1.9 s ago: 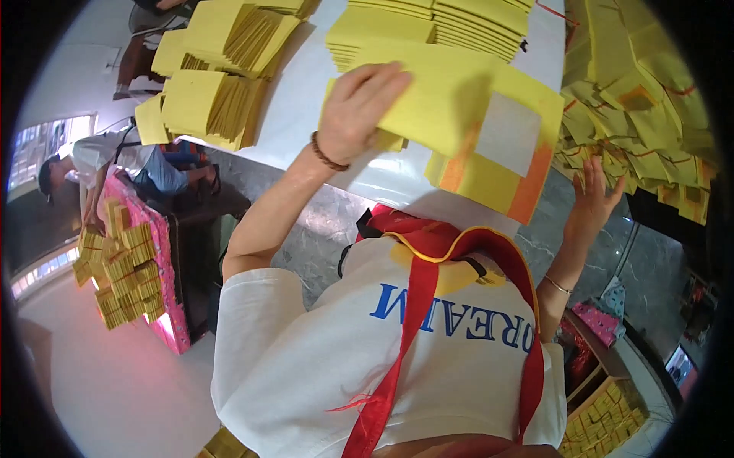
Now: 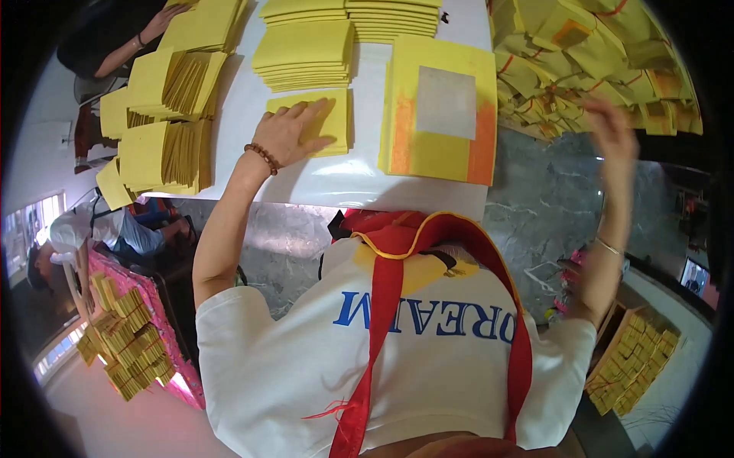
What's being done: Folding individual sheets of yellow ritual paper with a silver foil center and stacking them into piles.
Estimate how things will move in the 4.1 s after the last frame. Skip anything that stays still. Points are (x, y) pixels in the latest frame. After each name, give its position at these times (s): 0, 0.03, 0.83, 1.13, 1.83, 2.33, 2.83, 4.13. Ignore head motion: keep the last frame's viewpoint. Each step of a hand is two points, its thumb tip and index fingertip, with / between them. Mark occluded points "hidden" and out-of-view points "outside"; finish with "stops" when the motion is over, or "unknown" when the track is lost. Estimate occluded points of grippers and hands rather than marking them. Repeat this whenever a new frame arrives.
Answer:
yellow ritual paper sheet with silver foil: (445, 108) (445, 108) (455, 105) (452, 104) (452, 106) (448, 138) (450, 125) (447, 123)
left hand: (328, 142)/(321, 100) (333, 138)/(326, 98) (437, 160)/(432, 154) (435, 150)/(431, 147) (419, 154)/(427, 138) (389, 161)/(412, 151) (404, 130)/(406, 127) (458, 146)/(470, 110)
right hand: (595, 116)/(588, 100) (567, 120)/(562, 104) (500, 129)/(475, 142) (503, 127)/(478, 143) (472, 149)/(468, 128) (484, 178)/(481, 161) (480, 156)/(482, 137) (475, 141)/(479, 120)

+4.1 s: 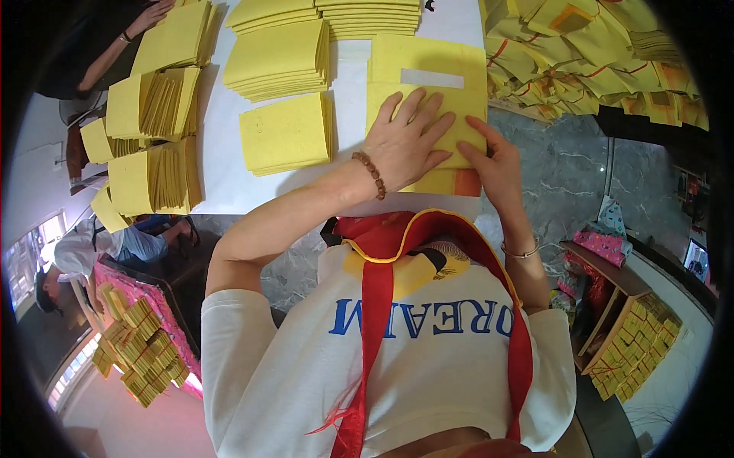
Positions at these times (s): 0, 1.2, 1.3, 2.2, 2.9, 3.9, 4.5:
yellow ritual paper sheet with silver foil: (429, 128) (431, 120) (434, 117) (295, 131) (281, 129) stops
left hand: (442, 152)/(453, 114) (414, 155)/(430, 126) (402, 146)/(418, 119) (288, 161)/(294, 136) (321, 152)/(335, 127) (401, 153)/(398, 152) (400, 152)/(397, 151)
right hand: (461, 144)/(465, 120) (518, 120)/(527, 92) (527, 126)/(532, 102) (508, 117)/(504, 103) (477, 135)/(478, 126) (490, 130)/(470, 129) (490, 130)/(468, 136)

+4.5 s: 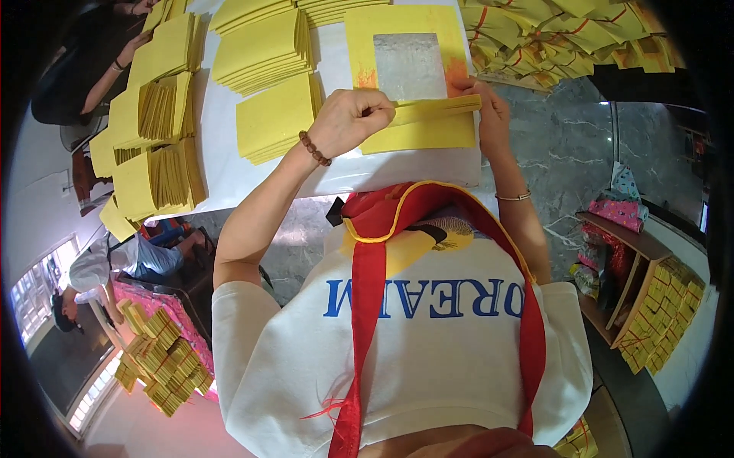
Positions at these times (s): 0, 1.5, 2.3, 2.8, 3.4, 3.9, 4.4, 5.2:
yellow ritual paper sheet with silver foil: (409, 70) (415, 84) (409, 83) (409, 80) (407, 82) (407, 78) (417, 78) (285, 111)
left hand: (388, 113)/(386, 115) (372, 96)/(372, 93) (369, 87)/(360, 85) (430, 104)/(422, 56) (413, 116)/(419, 75) (385, 120)/(387, 84) (381, 102)/(396, 72) (275, 138)/(280, 110)
right hand: (479, 85)/(458, 95) (453, 99)/(457, 74) (447, 94)/(447, 78) (448, 92)/(449, 76) (393, 119)/(387, 74) (404, 100)/(414, 49) (539, 49)/(514, 26) (512, 143)/(497, 108)

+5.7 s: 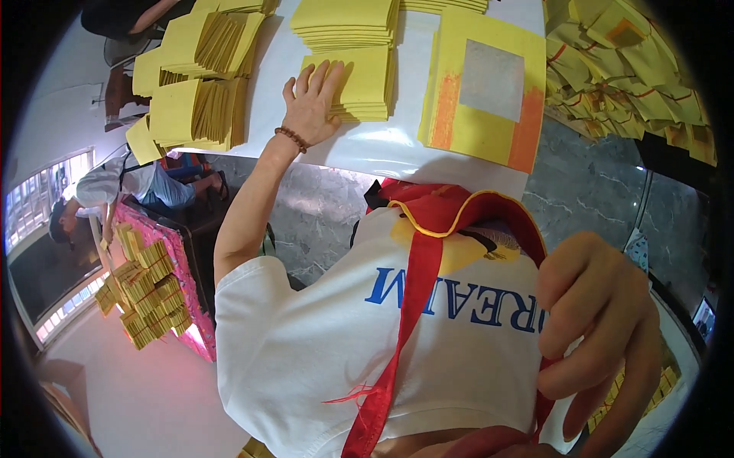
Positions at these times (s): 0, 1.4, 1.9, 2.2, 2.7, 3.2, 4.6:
yellow ritual paper sheet with silver foil: (491, 85) (493, 84) (490, 84) (492, 81) (486, 120) (486, 96) (489, 97)
left hand: (331, 113)/(339, 66) (462, 124)/(459, 121) (460, 118)/(455, 117) (433, 107)/(463, 90) (427, 144)/(443, 131) (443, 87)/(426, 93) (490, 133)/(503, 104)
right hand: (558, 449)/outside (552, 135)/(518, 132) (531, 136)/(519, 126) (526, 132)/(523, 119) (512, 177)/(512, 157) (517, 125)/(534, 98) (506, 114)/(523, 88)

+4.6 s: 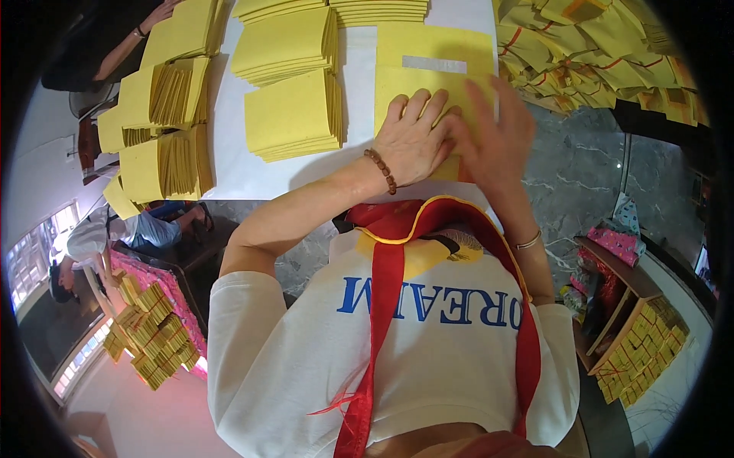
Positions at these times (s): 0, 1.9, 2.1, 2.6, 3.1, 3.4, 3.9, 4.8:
yellow ritual paper sheet with silver foil: (436, 112) (299, 107) (288, 105) stops
yellow ritual paper sheet with silver foil: hidden (433, 99) (433, 99) (436, 100) (436, 95) (435, 94) (439, 90) (431, 118)
left hand: (445, 145)/(455, 113) (286, 142)/(299, 111) (282, 137)/(295, 103) (416, 165)/(422, 143) (411, 140)/(404, 139) (410, 133)/(403, 135) (404, 141)/(411, 121) (390, 122)/(389, 120)
right hand: (458, 124)/(473, 93) (501, 124)/(497, 106) (489, 128)/(489, 113) (481, 132)/(477, 125) (489, 121)/(476, 120) (497, 119)/(478, 113) (484, 128)/(477, 119) (475, 147)/(478, 118)

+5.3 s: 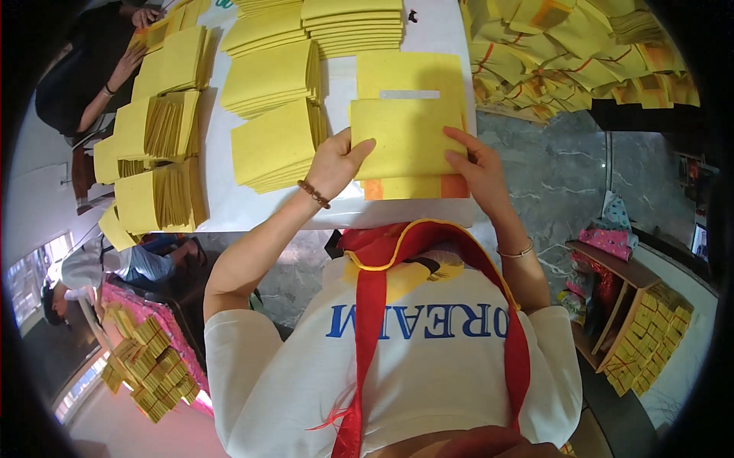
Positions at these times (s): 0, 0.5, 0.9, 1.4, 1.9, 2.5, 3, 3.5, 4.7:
yellow ritual paper sheet with silver foil: (408, 139) (408, 137) (407, 138) (404, 136) (407, 136) (282, 143) (276, 140) (274, 138) (270, 140)
left hand: (370, 142)/(370, 138) (411, 151)/(411, 119) (423, 169)/(431, 134) (385, 161)/(390, 128) (399, 156)/(413, 128) (273, 168)/(281, 139) (285, 180)/(289, 146) (282, 180)/(279, 139) (404, 163)/(400, 163)
right hand: (448, 153)/(444, 131) (449, 152)/(446, 130) (417, 156)/(428, 112) (392, 163)/(396, 116) (481, 108)/(489, 75) (453, 163)/(431, 133) (384, 436)/(399, 422) outside (463, 127)/(448, 128)

